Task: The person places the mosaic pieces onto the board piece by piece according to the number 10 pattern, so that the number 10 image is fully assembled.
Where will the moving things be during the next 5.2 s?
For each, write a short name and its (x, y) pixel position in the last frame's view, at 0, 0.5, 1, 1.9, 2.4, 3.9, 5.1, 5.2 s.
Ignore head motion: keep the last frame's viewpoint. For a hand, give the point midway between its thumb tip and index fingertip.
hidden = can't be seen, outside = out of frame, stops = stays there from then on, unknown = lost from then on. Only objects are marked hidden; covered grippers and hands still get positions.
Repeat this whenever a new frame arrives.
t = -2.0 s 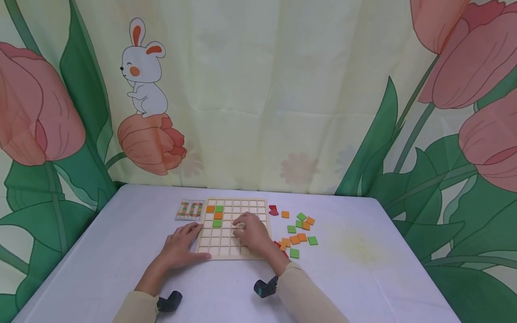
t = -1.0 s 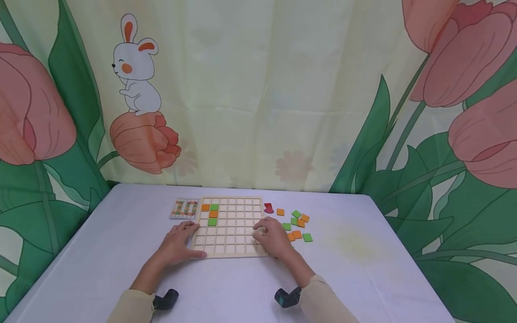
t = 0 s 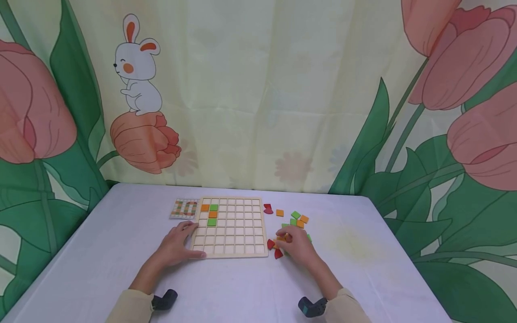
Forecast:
green square tile: hidden (289, 250) (288, 250) (273, 241) (269, 236) stops
orange square tile: (289, 238) (289, 238) (289, 238) hidden hidden (287, 237) (257, 233) (254, 233)
right hand: (277, 240) (287, 249) (289, 252) (274, 242) (271, 237) (286, 237) (257, 236) (255, 236)

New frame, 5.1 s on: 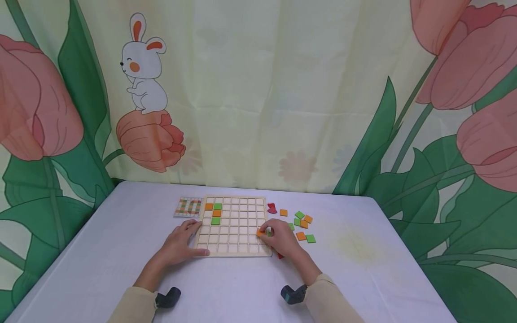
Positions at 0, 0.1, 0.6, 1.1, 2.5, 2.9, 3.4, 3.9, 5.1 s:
orange square tile: (261, 232) (258, 232) (249, 233) (243, 232) (227, 231) (223, 230) (220, 230) (214, 229) (215, 229)
right hand: (261, 235) (259, 235) (251, 235) (244, 235) (228, 233) (225, 232) (221, 232) (216, 232) (241, 234)

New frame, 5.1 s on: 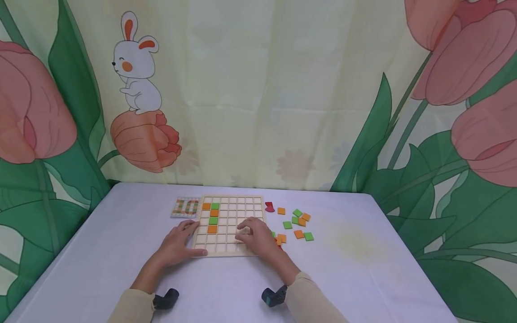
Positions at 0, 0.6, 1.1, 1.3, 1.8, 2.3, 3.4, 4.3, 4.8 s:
green square tile: (273, 234) (273, 234) (269, 235) (269, 236) (264, 235) (245, 238) (215, 239) (211, 238) (211, 238)
right hand: (238, 234) (260, 236) (270, 241) (271, 240) (267, 237) (248, 240) (217, 242) (213, 241) (225, 236)

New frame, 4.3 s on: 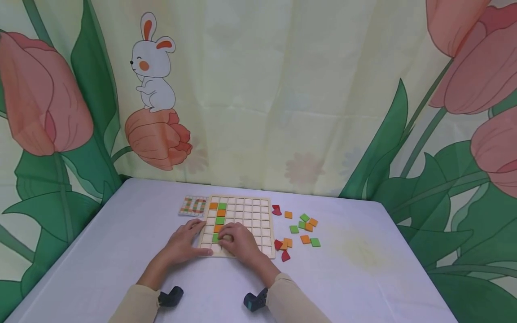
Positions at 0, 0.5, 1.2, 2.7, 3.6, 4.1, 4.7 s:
orange square tile: hidden hidden hidden (284, 245) (270, 238) (256, 239) (241, 240)
right hand: (219, 241) (231, 237) (255, 237) (285, 246) (273, 240) (259, 241) (244, 242)

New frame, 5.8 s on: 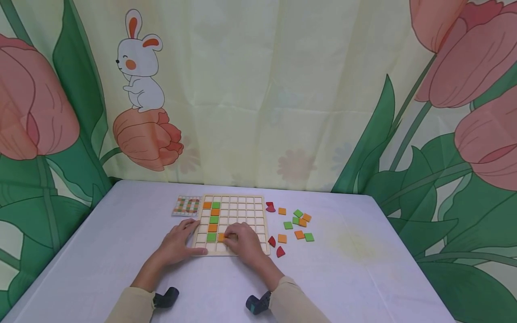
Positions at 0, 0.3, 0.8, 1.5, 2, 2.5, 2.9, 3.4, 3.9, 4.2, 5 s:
orange square tile: (282, 238) (282, 238) (282, 238) (282, 238) (282, 238) (282, 238) (282, 238) (281, 238) (281, 237) (276, 235) (253, 235)
right hand: (224, 239) (223, 240) (231, 236) (245, 235) (255, 234) (267, 237) (278, 240) (283, 240) (282, 238) (276, 237) (254, 237)

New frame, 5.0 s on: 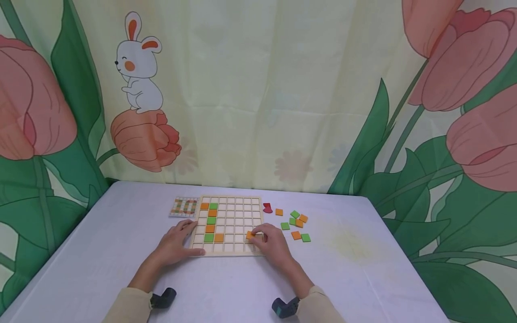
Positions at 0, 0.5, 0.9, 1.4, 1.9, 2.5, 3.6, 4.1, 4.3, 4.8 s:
orange square tile: (250, 235) (237, 235) (229, 236) (221, 237) (212, 239) (202, 238) stops
right hand: (251, 237) (238, 237) (229, 238) (221, 239) (213, 240) (204, 240) (212, 235) (230, 234) (239, 233) (264, 237)

